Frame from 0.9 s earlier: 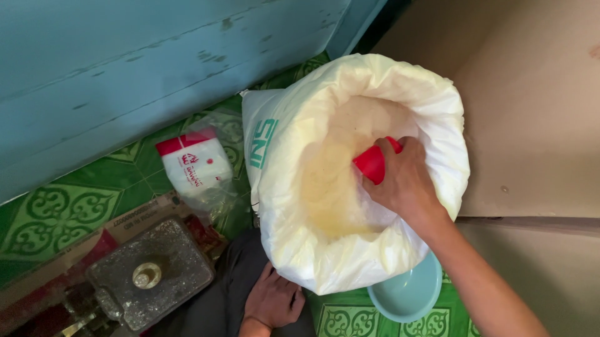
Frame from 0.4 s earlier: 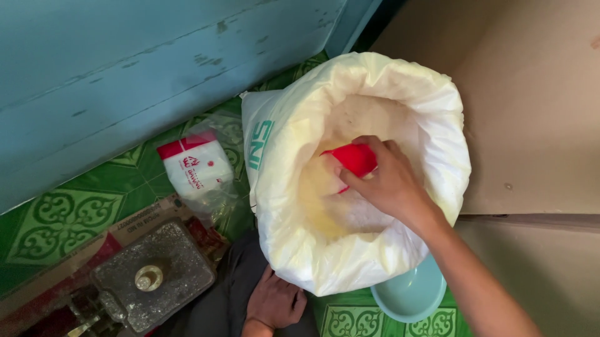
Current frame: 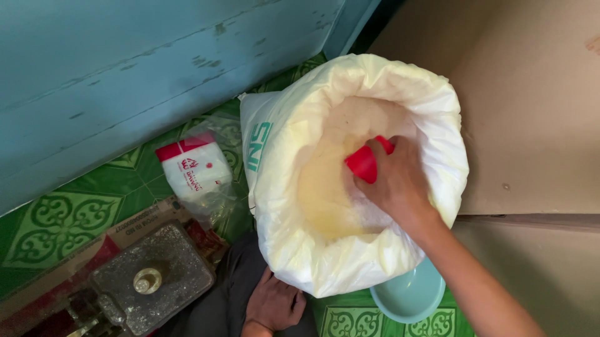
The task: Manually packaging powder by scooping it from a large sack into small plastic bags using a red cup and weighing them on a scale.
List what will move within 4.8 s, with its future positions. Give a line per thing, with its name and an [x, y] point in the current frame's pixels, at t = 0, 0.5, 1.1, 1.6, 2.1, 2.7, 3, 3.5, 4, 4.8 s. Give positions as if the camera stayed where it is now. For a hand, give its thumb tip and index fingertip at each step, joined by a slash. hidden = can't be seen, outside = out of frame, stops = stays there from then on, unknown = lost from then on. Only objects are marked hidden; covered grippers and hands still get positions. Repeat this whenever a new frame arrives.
red plastic cup: [367, 161] [356, 175] [375, 160] [370, 170] [368, 172] [356, 182] [361, 190] [317, 248] outside outside
left hand: [301, 295]/[302, 282] [300, 298]/[303, 277] [297, 299]/[301, 277] [298, 299]/[303, 278] [303, 298]/[307, 272] [304, 301]/[309, 277] [303, 306]/[309, 282] [310, 313]/[312, 304] [293, 331]/[294, 317] outside
right hand: [357, 177]/[371, 143] [356, 183]/[360, 158] [367, 173]/[383, 136] [387, 164]/[378, 145] [388, 164]/[374, 146] [379, 173]/[363, 156] [384, 180]/[368, 159] [338, 243]/[322, 206] outside/[145, 303] outside

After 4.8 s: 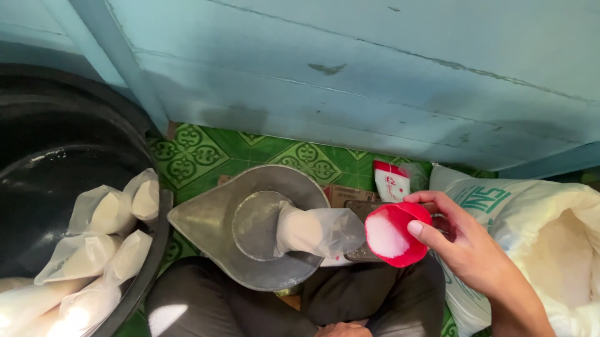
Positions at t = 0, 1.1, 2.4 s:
red plastic cup: [397, 234] [391, 226] [377, 219]
small clear plastic bag of powder: [317, 232] [339, 232] [334, 239]
left hand: [362, 336]/outside [335, 210]/[334, 205] [332, 204]/[332, 203]
right hand: [416, 228]/[410, 206] [398, 225]/[410, 203] [364, 221]/[398, 193]

